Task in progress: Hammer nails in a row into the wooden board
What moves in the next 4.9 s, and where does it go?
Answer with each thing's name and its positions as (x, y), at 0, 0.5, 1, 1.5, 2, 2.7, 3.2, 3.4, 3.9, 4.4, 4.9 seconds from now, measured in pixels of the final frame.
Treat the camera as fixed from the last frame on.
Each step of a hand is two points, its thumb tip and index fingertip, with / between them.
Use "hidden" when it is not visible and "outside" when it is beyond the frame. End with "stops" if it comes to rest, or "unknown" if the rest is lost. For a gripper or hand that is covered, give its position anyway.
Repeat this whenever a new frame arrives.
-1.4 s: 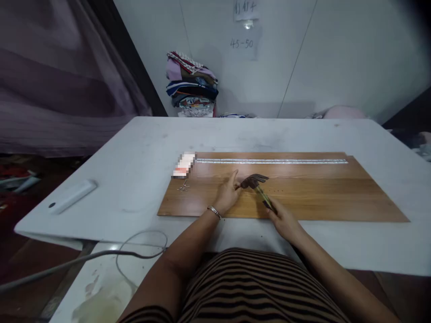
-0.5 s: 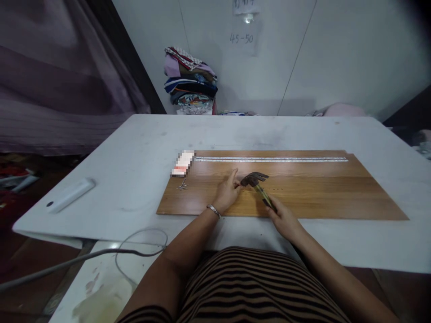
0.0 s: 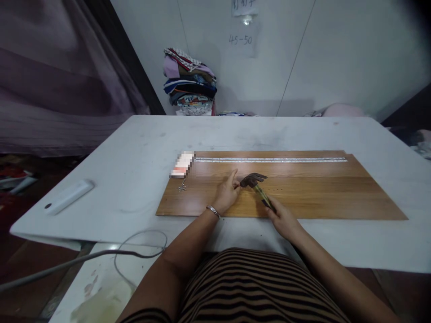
left hand: (239, 187)/(237, 170) (240, 187)/(237, 170) (240, 187)/(236, 170) (240, 187)/(237, 170) (239, 187)/(237, 170) (240, 187)/(237, 170) (240, 187)/(238, 170) (239, 187)/(238, 171) (240, 187)/(242, 189) stops

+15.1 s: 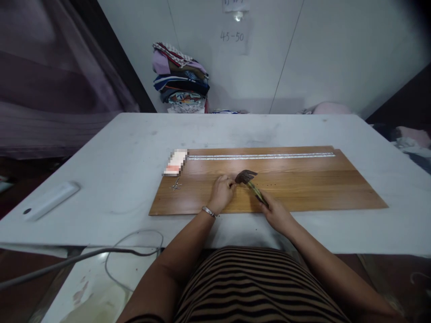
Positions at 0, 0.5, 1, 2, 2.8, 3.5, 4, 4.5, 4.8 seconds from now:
claw hammer with yellow and black handle: (256, 191) (256, 192) (256, 191) (262, 188) (269, 187) (258, 192) stops
right hand: (261, 205)/(255, 191) (261, 204)/(255, 190) (260, 204)/(254, 190) (265, 200)/(260, 187) (271, 199)/(266, 186) (261, 204)/(255, 191) stops

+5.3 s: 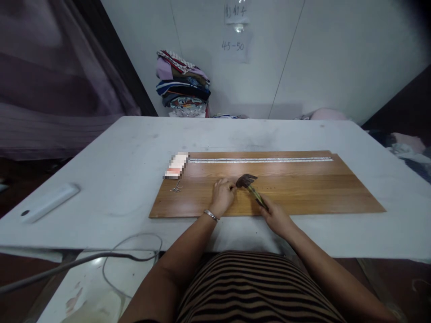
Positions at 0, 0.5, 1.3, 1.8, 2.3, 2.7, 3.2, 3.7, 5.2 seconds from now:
claw hammer with yellow and black handle: (257, 196) (264, 193) (280, 196) (279, 196) (279, 195) (279, 195) (279, 195) (278, 195) (262, 194)
small metal nail: hidden hidden hidden hidden hidden (223, 179) (238, 181) (239, 182) (239, 186)
left hand: (234, 188)/(236, 189) (231, 189)/(233, 192) (172, 188)/(176, 187) (178, 185)/(181, 187) (172, 178)/(174, 173) (223, 180)/(223, 181) (236, 184)/(240, 180) (238, 187)/(240, 178) (240, 187)/(242, 187)
right hand: (261, 208)/(254, 194) (266, 205)/(261, 192) (276, 203)/(279, 206) (274, 203)/(278, 207) (274, 202)/(278, 206) (274, 201)/(277, 204) (274, 201)/(275, 202) (274, 201)/(275, 201) (266, 206)/(260, 193)

